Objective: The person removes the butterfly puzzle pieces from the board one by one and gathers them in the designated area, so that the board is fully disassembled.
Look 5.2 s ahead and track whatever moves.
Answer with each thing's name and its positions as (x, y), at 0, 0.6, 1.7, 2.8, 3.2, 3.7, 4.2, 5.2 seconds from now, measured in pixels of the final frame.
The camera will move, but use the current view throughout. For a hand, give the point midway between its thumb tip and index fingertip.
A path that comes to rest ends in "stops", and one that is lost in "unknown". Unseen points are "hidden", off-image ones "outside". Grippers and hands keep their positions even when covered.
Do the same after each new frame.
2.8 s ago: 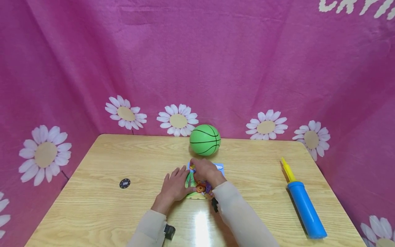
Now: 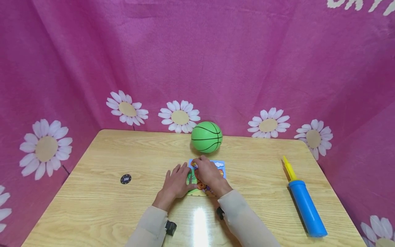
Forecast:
sun puzzle piece: (194, 165) (193, 165) (194, 164) (200, 169) (205, 184) (204, 200) (204, 204) (205, 207)
right hand: (197, 164) (198, 164) (198, 162) (205, 165) (209, 178) (207, 195) (209, 202) (207, 177)

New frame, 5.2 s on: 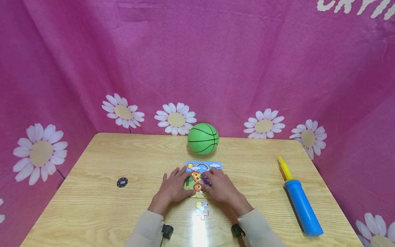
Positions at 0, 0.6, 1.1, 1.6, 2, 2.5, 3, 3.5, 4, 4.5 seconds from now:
rainbow puzzle piece: (203, 166) (203, 166) (203, 166) (200, 166) (200, 166) (200, 166) (204, 167) (210, 172) (218, 189) (217, 206)
right hand: (204, 178) (200, 171) (199, 169) (200, 168) (202, 169) (202, 169) (206, 165) (211, 170) (220, 184) (219, 200)

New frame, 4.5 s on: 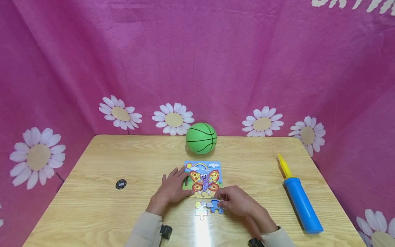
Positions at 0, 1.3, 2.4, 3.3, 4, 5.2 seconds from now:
cloud puzzle piece: (214, 166) (214, 166) (212, 165) (215, 166) (223, 175) (236, 203)
right hand: (218, 199) (216, 173) (212, 170) (215, 163) (224, 172) (236, 200)

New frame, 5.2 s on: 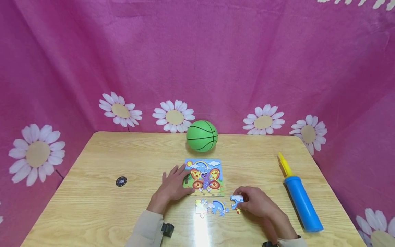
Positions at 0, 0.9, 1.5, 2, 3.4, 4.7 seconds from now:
right hand: (236, 198) (228, 188) (207, 176) (197, 175) (199, 172) (205, 175)

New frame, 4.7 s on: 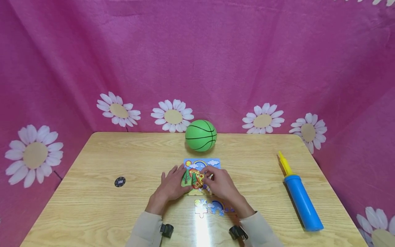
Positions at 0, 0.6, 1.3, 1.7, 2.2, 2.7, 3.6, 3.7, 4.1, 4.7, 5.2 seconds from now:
tree and wing puzzle piece: (197, 179) (202, 192) (204, 214) (202, 221) stops
right hand: (204, 175) (209, 187) (211, 205) (209, 213) (209, 213) (214, 197) (209, 180) (209, 178) (209, 175) stops

